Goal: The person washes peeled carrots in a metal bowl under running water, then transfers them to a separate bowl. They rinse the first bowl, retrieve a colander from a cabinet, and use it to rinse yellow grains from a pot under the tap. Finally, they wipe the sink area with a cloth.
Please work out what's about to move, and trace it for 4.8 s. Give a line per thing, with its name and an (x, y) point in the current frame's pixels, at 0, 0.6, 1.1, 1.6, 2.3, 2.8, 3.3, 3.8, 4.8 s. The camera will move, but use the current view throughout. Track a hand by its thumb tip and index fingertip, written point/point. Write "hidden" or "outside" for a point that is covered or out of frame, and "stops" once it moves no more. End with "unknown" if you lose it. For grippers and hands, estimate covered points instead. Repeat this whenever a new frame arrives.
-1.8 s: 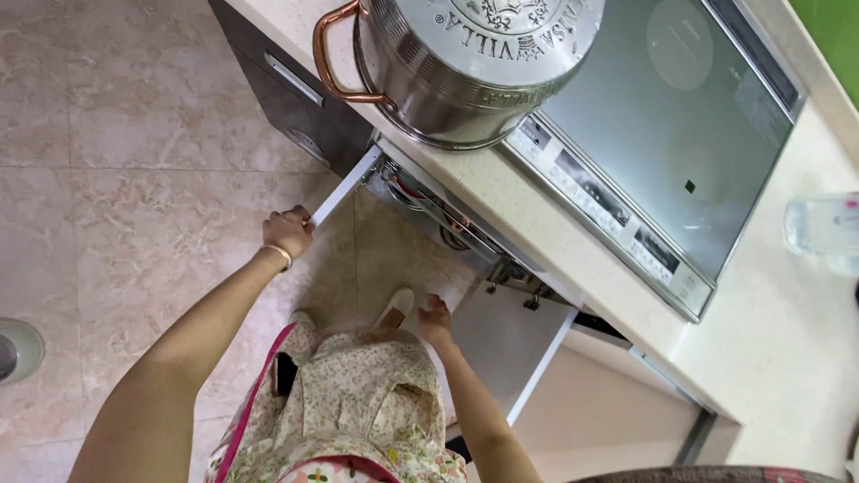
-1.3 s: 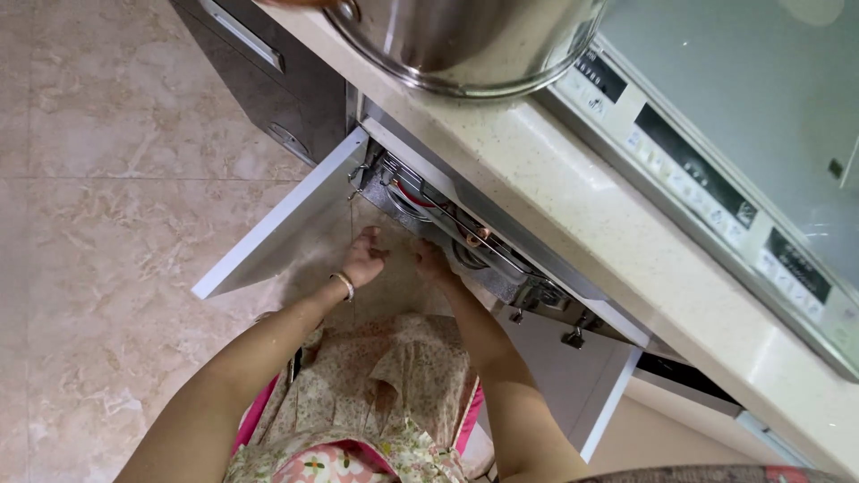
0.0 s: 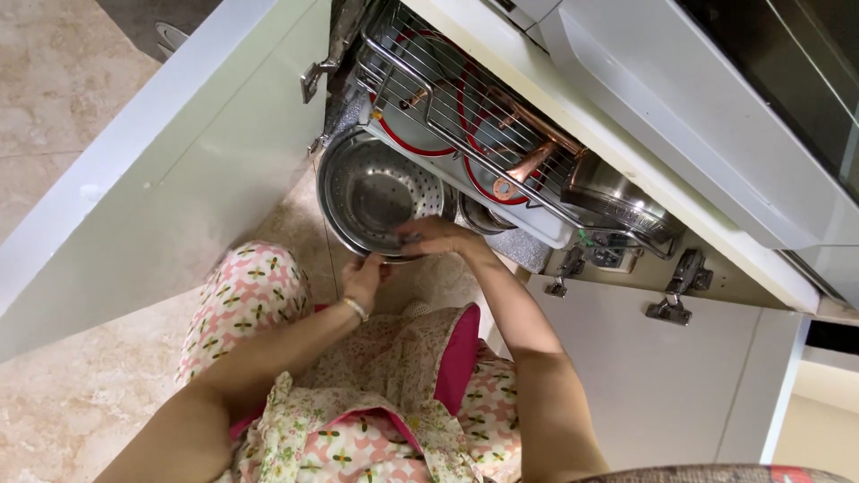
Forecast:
white cabinet door: (168, 188) (168, 188) (168, 188) (113, 75) hidden hidden hidden hidden hidden
white cabinet door: (678, 376) (678, 376) (678, 376) (678, 376) (678, 376) (816, 368) hidden hidden hidden
steel mesh colander: (381, 196) (382, 266) (385, 261) (425, 296) outside hidden hidden hidden outside
left hand: (379, 253)/(381, 252) (364, 289)/(366, 297) (361, 290)/(365, 299) (383, 349)/(385, 359) outside unknown
right hand: (400, 257)/(389, 230) (404, 256)/(400, 244) (392, 161)/(383, 153) (63, 302)/(13, 206) (589, 448)/(565, 365) outside outside unknown

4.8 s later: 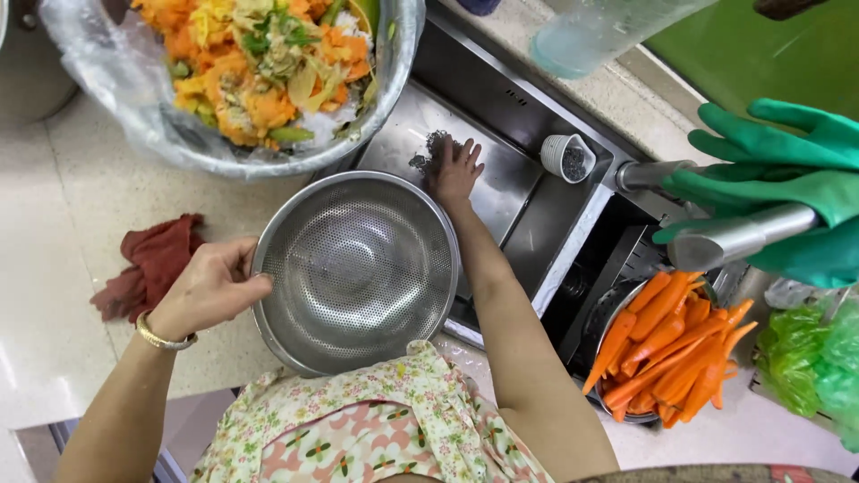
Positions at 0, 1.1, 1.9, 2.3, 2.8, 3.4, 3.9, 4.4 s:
steel mesh colander: (354, 272) (453, 239) (459, 229) stops
small steel pot with copper handles: (30, 60) (30, 60) outside outside outside (67, 267) (409, 258) (429, 231)
gray steel wool scrubber: (435, 153) (454, 125) stops
yellow grains: hidden hidden outside outside outside outside (392, 332) (454, 236)
left hand: (267, 280)/(260, 278) (417, 226)/(422, 222) outside outside outside outside (306, 260)/(276, 255) (393, 197)/(371, 189)
right hand: (428, 173)/(447, 138) (482, 187)/(487, 176) (34, 88)/(59, 54) outside (58, 73)/(64, 96) (230, 315)/(228, 314) (504, 335)/(492, 322) (498, 276)/(490, 262)

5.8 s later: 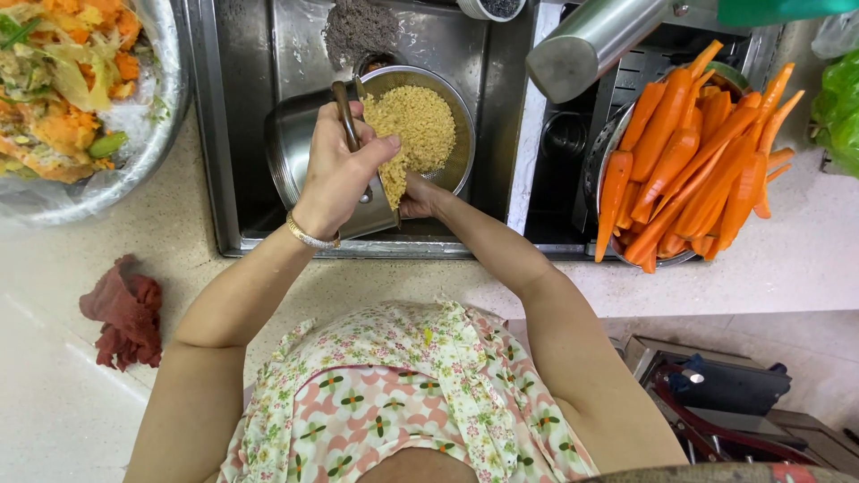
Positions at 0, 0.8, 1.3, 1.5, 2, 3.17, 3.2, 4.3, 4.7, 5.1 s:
small steel pot with copper handles: (330, 161) (326, 149) (338, 102) (346, 84) (363, 87) (368, 81) (365, 77) (361, 86) (360, 73) (328, 48)
yellow grains: (407, 131) (418, 162) (411, 168) (398, 193) (398, 176) (366, 210) stops
left hand: (394, 140)/(362, 108) (351, 141)/(326, 121) (344, 133)/(330, 133) (356, 137)/(343, 137) (378, 146)/(366, 148) (378, 147)/(364, 153) (376, 146)/(363, 152) (358, 141)/(339, 146) (374, 142)/(358, 145) (334, 103)/(320, 113)
right hand: (379, 155)/(357, 177) (385, 158)/(366, 170) (398, 159)/(393, 143) (381, 130)/(371, 120) (385, 119)/(390, 106) (395, 175)/(390, 151) (395, 177)/(389, 151) (344, 143)/(352, 120) (377, 166)/(377, 141) (382, 157)/(375, 140)

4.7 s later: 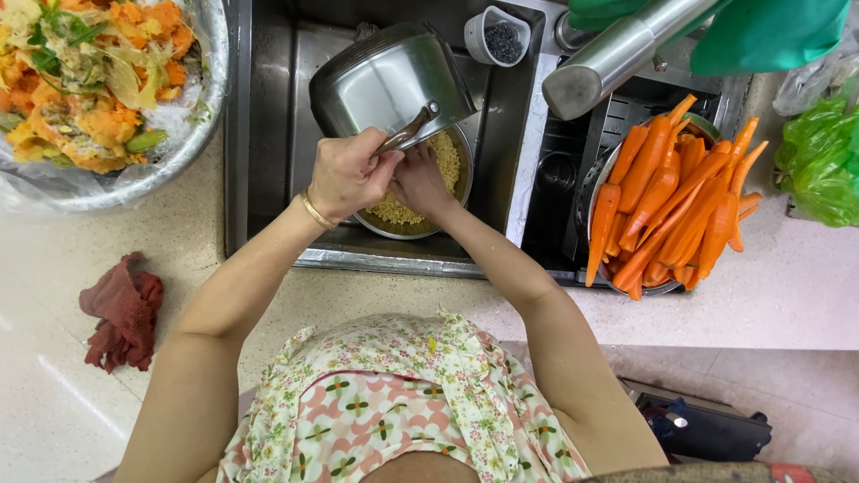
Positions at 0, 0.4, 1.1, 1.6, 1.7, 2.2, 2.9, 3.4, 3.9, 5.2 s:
small steel pot with copper handles: (391, 91) (368, 66) (463, 106) (479, 123) (477, 128) (451, 123) (444, 136) (437, 130) (459, 147) (369, 130)
left hand: (396, 152)/(382, 153) (367, 113)/(354, 121) (385, 26)/(408, 70) (413, 52)/(432, 95) (419, 59)/(437, 100) (384, 81)/(408, 121) (341, 93)/(370, 131) (295, 93)/(323, 123) (365, 121)/(362, 137) (363, 216)/(338, 235)
right hand: (388, 182)/(389, 160) (397, 171)/(392, 155) (592, 34)/(575, 51) (589, 67)/(580, 83) (535, 84)/(530, 98) (449, 108)/(450, 98) (461, 62)/(455, 60) (553, 119)/(533, 133) (588, 127)/(567, 143) (455, 120)/(437, 116)

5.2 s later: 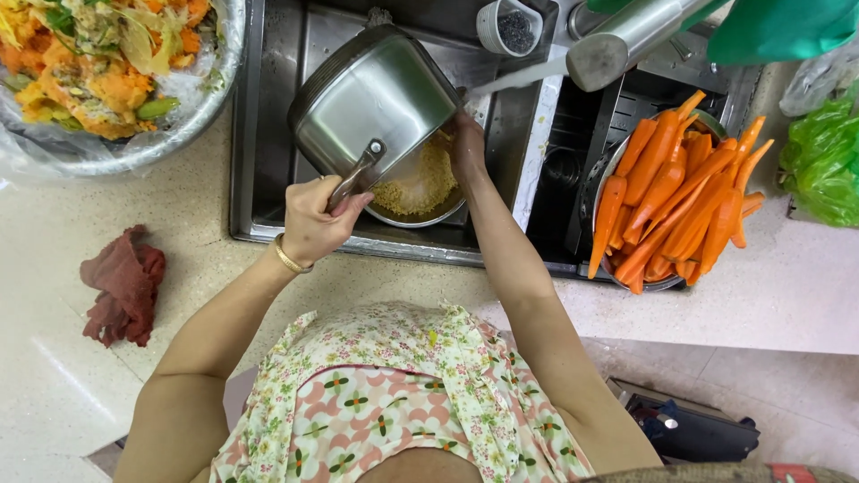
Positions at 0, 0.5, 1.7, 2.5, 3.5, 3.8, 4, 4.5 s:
small steel pot with copper handles: (376, 110) (386, 109) (379, 66) (394, 96) (481, 91) (472, 84) (447, 78) (392, 57)
left hand: (367, 193)/(342, 211) (375, 203)/(351, 216) (372, 132)/(343, 156) (368, 134)/(335, 156) (427, 120)/(398, 149) (434, 136)/(396, 149) (422, 154)/(398, 162) (390, 148)/(357, 162)
right hand: (461, 107)/(443, 103) (450, 133)/(442, 123) (437, 77)/(426, 70) (490, 155)/(506, 119) (461, 95)/(466, 65) (489, 48)/(472, 44) (477, 55)/(451, 56) (454, 67)/(448, 68)

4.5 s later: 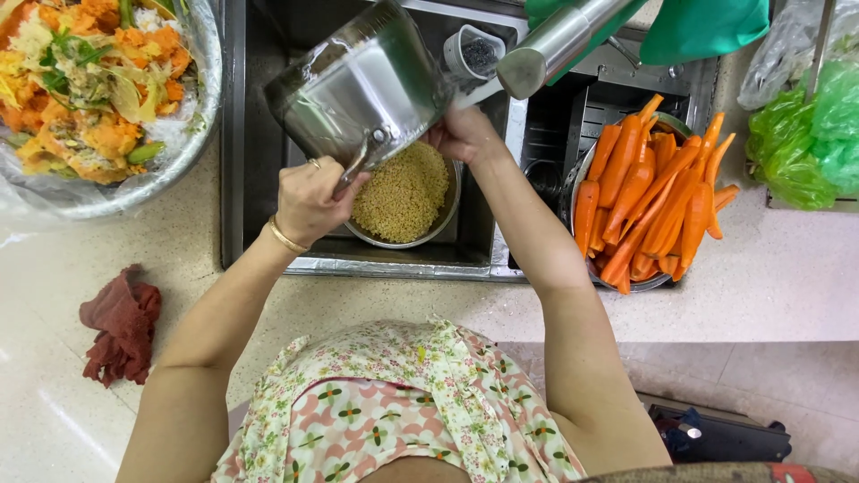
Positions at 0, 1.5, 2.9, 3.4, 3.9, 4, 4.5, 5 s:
steel mesh colander: (400, 190) (400, 190) (400, 190) (400, 190) (400, 190) (400, 190) (400, 190) (371, 178)
small steel pot with copper handles: (360, 91) (429, 131) (342, 150) (333, 165) (330, 217) (296, 240) (43, 315) (95, 318)
red cloth: (119, 326) (119, 326) (119, 326) (119, 326) (98, 357) (96, 369) (63, 460) (63, 460)
yellow grains: (400, 192) (400, 192) (400, 192) (400, 192) (400, 192) (400, 192) (400, 192) (377, 180)
left hand: (366, 174)/(336, 189) (443, 165)/(438, 121) (346, 240)/(314, 259) (304, 272)/(275, 291) (146, 323)/(125, 304) (130, 360)/(116, 333) (40, 477)/outside (338, 197)/(301, 175)
right hand: (423, 95)/(418, 97) (495, 145)/(498, 166) (417, 74)/(399, 71) (403, 178)/(376, 185) (371, 263)/(368, 256) (336, 286)/(334, 277) (105, 333)/(136, 331) (395, 66)/(383, 58)

